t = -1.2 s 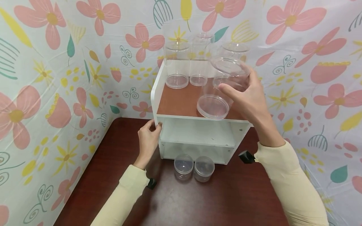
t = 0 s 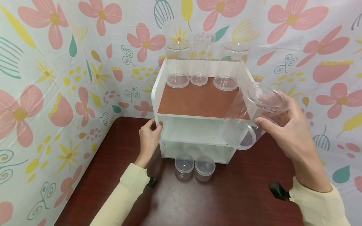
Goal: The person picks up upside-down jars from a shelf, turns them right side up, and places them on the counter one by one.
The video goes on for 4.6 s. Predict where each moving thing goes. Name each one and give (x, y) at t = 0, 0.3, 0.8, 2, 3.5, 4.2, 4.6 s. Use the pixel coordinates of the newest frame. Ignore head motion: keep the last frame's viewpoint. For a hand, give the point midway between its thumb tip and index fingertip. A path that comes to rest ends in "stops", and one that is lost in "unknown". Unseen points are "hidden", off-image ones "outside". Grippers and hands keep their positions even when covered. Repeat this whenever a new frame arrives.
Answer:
tall clear plastic jar: (253, 118) (255, 124) (247, 135) (221, 148) (202, 151) (198, 153) (196, 153)
left hand: (167, 121) (167, 121) (167, 121) (167, 121) (188, 161) (191, 164) (188, 162)
right hand: (269, 106) (271, 114) (266, 126) (236, 142) (221, 146) (215, 147) (220, 148)

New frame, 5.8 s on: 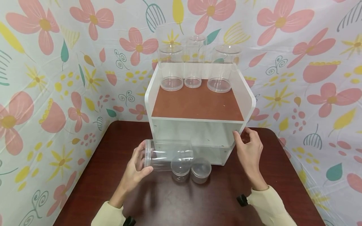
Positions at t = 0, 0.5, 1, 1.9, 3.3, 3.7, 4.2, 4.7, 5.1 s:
tall clear plastic jar: (169, 155) (159, 159) (154, 162) (157, 167) (159, 165) stops
left hand: (155, 153) (152, 153) (151, 151) (158, 156) (162, 158) (161, 157) (157, 146) (161, 130) (163, 93)

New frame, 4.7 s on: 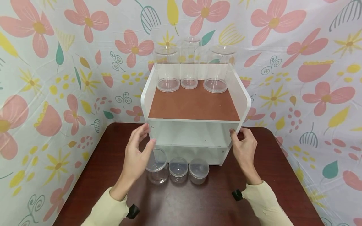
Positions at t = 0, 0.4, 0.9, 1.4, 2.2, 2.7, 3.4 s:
left hand: (157, 131) (158, 94) (157, 62) (164, 51) (168, 54) (168, 51) (167, 49)

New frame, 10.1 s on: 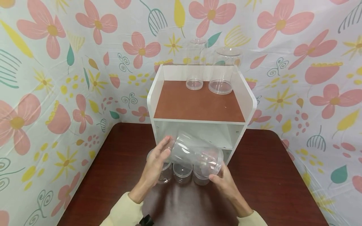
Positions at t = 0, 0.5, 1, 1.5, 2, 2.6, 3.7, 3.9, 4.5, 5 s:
tall clear plastic jar: (196, 154) (199, 161) (213, 158) (224, 158) (231, 160) (237, 163) (229, 168) (228, 170) stops
left hand: (175, 143) (164, 135) (158, 132) (159, 127) (161, 126) stops
right hand: (213, 163) (225, 158) (238, 154) (247, 153) (252, 155) (252, 158) (241, 164) (240, 165) stops

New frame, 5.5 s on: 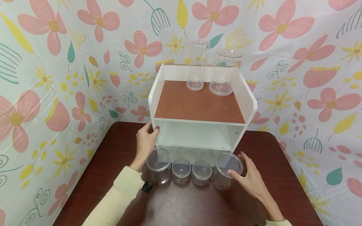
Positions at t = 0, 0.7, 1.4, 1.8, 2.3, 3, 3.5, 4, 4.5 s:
right hand: (241, 161) (255, 143) (260, 102) (251, 84) (241, 69) (233, 59) (236, 56) (237, 56) (240, 62)

